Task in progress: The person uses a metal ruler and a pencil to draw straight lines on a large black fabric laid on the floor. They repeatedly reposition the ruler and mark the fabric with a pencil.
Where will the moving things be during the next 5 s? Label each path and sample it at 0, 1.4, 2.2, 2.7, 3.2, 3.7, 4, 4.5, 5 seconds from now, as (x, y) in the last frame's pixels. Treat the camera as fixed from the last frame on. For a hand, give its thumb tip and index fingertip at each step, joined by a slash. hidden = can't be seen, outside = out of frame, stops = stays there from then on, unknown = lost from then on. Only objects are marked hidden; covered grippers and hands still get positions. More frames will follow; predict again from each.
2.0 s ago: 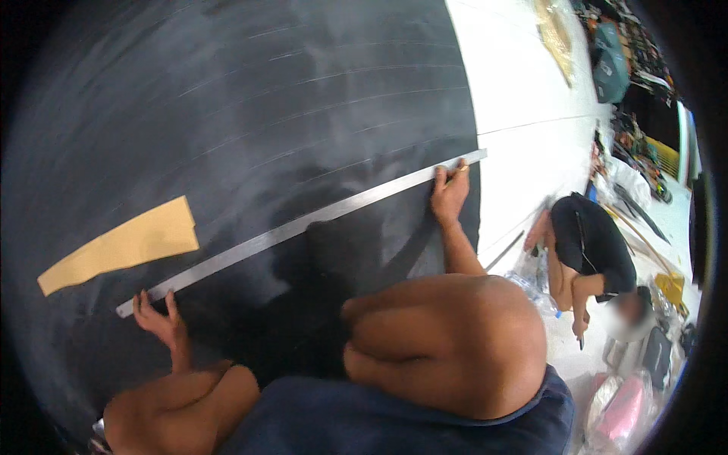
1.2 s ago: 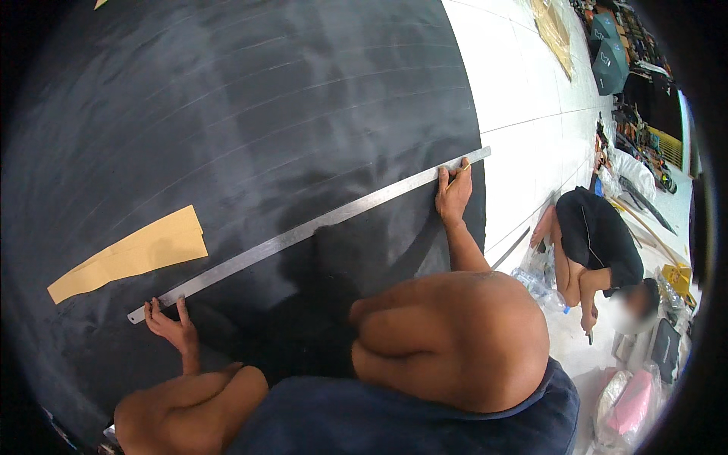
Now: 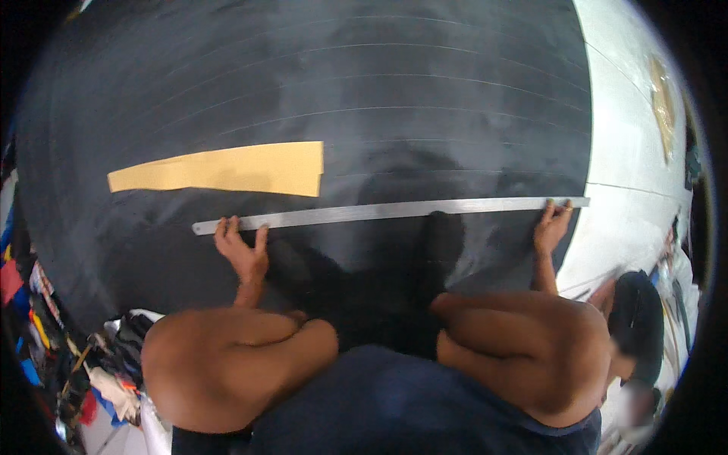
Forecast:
long metal ruler: (394, 210) (423, 210) (421, 210) (440, 208) (436, 207) (421, 209) (408, 208) (332, 220) (291, 229)
yellow pencil: (560, 209) (560, 215) (517, 205) (552, 203) (585, 204) (535, 208) (479, 195) (498, 187) (515, 180)
left hand: (252, 231)/(224, 220) (250, 232)/(224, 221) (251, 231)/(224, 220) (253, 230)/(222, 221) (245, 231)/(220, 220) (250, 231)/(223, 220) (248, 235)/(223, 225) (217, 242)/(199, 238) (182, 256)/(174, 256)
right hand: (500, 315)/(514, 306) (549, 206)/(557, 207) (505, 201)/(505, 196) (540, 199)/(540, 199) (579, 197)/(578, 200) (529, 207)/(531, 202) (483, 202)/(480, 189) (505, 219)/(506, 205) (515, 177)/(509, 172)

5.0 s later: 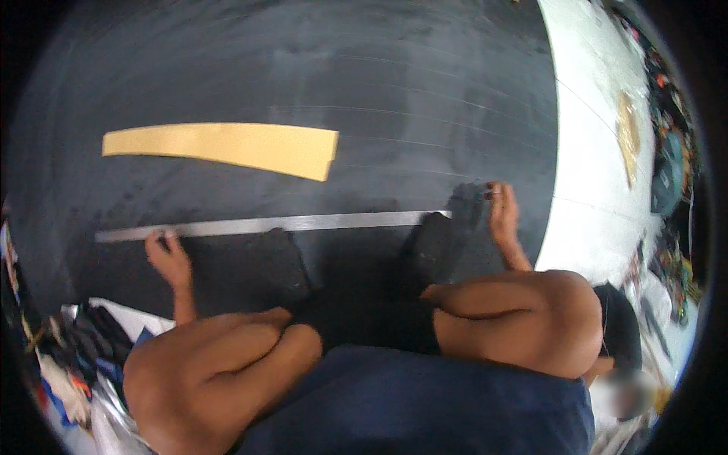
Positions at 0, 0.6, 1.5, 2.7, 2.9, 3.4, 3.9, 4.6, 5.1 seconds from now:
long metal ruler: (284, 223) (244, 220) (244, 220) (244, 220) (244, 220) (244, 220) (208, 206) (194, 204) (192, 209)
yellow pencil: (496, 192) (406, 161) (242, 129) (353, 153) (328, 150) (262, 146) (201, 146) (133, 183) (132, 197)
wide tan cardboard template strip: (222, 143) (222, 143) (219, 144) (415, 171) (412, 170) (416, 180) (264, 159) (183, 191) (179, 202)
left hand: (168, 232)/(158, 231) (195, 267)/(176, 270) (203, 271)/(191, 270) (189, 264)/(168, 264) (197, 274)/(170, 270) (178, 257)/(160, 260) (155, 217)/(125, 218) (153, 217)/(127, 218) (149, 221)/(128, 220)
right hand: (497, 189)/(490, 187) (377, 47)/(355, 34) (233, 163)/(243, 126) (347, 176)/(353, 138) (324, 192)/(326, 154) (338, 187)/(341, 159) (200, 160)/(204, 146) (130, 190)/(130, 178) (131, 200)/(128, 190)

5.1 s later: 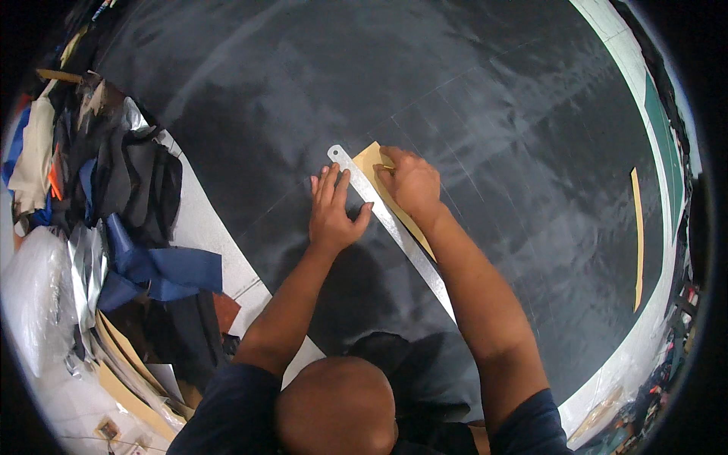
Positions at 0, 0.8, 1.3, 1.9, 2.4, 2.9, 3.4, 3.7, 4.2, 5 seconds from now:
long metal ruler: (400, 235) (408, 256) (439, 309) (436, 307) (432, 303) (433, 307) (432, 307) (433, 309) (436, 313) (410, 264)
yellow pencil: (386, 167) (423, 200) (494, 321) (524, 391) (523, 390) (520, 393) (522, 394) (521, 394) (524, 396) (446, 179)
wide tan cardboard template strip: (423, 239) (458, 276) (547, 407) (537, 402) (533, 406) (532, 407) (531, 407) (533, 409) (533, 410) (492, 263)
left hand: (368, 204)/(346, 170) (357, 199)/(338, 169) (343, 193)/(320, 155) (333, 176)/(315, 131) (331, 160)/(308, 114) (338, 165)/(315, 117) (336, 166)/(312, 119) (339, 169)/(315, 122) (353, 185)/(328, 133) (377, 229)/(335, 163)
right hand: (384, 169)/(387, 153) (419, 203)/(426, 186) (535, 388)/(537, 384) (523, 390)/(526, 387) (521, 390)/(523, 388) (518, 392)/(521, 390) (520, 391)/(521, 391) (519, 392)/(521, 391) (523, 394)/(526, 392) (438, 189)/(440, 175)

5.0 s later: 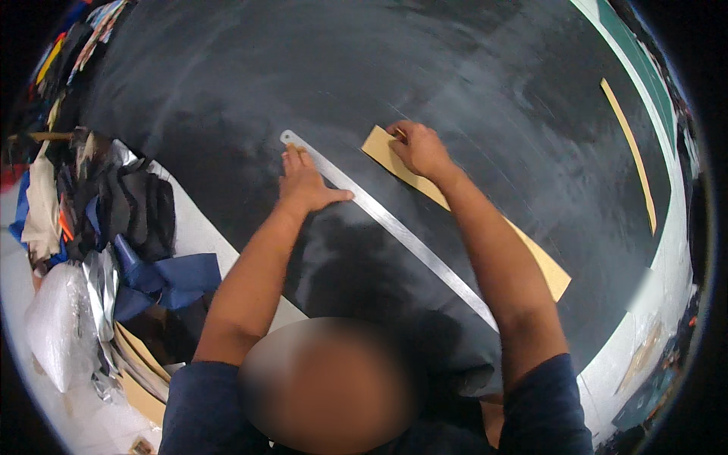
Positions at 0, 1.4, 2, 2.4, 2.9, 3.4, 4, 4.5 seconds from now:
long metal ruler: (394, 226) (375, 208) (373, 209) (399, 237) (387, 218) (438, 265) (422, 271) (424, 271)
yellow pencil: (399, 133) (308, 129) (308, 133) (356, 185) hidden hidden (532, 354) (545, 371)
wide tan cardboard template strip: (478, 207) (441, 189) stops
left hand: (349, 197)/(298, 148) (354, 202)/(305, 153) (356, 200)/(307, 148) (352, 200)/(301, 150) (349, 197)/(300, 147) (346, 196)/(295, 148) (310, 172)/(275, 132) (312, 172)/(281, 134)
right hand: (392, 143)/(393, 131) (307, 119)/(312, 125) (305, 131)/(305, 127) (359, 186)/(360, 181) (397, 227)/(399, 217) (391, 227)/(391, 218) (528, 349)/(527, 348) (549, 368)/(548, 367)

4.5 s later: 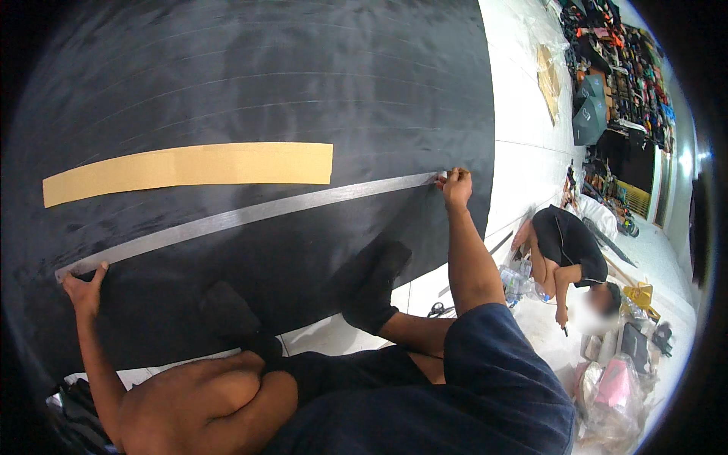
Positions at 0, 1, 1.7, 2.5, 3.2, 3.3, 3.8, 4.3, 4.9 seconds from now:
long metal ruler: (250, 214) (229, 219) (240, 210) (339, 201) (405, 188) (401, 190) (374, 192) (383, 188) (397, 185)
yellow pencil: (453, 173) (136, 257) (329, 210) (452, 187) (480, 179) stops
left hand: (100, 265)/(68, 268) (112, 263)/(69, 271) (108, 266)/(70, 273) (177, 270)/(135, 246) (260, 236)/(242, 217) (247, 235)/(222, 223) (236, 230)/(195, 226) (225, 231)/(192, 226) (223, 229)/(189, 226)
right hand: (453, 167)/(453, 167) (149, 255)/(140, 251) (431, 176)/(422, 169) (443, 193)/(449, 184) (473, 174)/(479, 171) stops

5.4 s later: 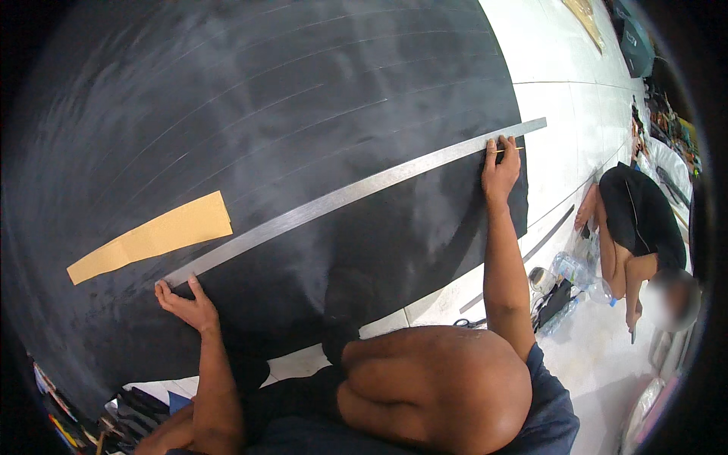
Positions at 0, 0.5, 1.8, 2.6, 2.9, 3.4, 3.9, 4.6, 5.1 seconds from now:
long metal ruler: (350, 193) (327, 204) (361, 185) (380, 176) stops
yellow pencil: (506, 150) (508, 149) (505, 147) (501, 147) (501, 147) (498, 147) (433, 156) (469, 135) (527, 125)
left hand: (189, 277)/(161, 281) (196, 276)/(164, 279) (378, 255)/(368, 208) (388, 241)/(379, 184) (387, 240)/(380, 182) stops
right hand: (490, 142)/(503, 137) (494, 140)/(506, 135) (489, 141)/(501, 137) (483, 141)/(497, 138) (483, 141)/(496, 137) (482, 141)/(495, 136) (431, 150)/(422, 144) (463, 135)/(463, 135) (518, 121)/(518, 124)

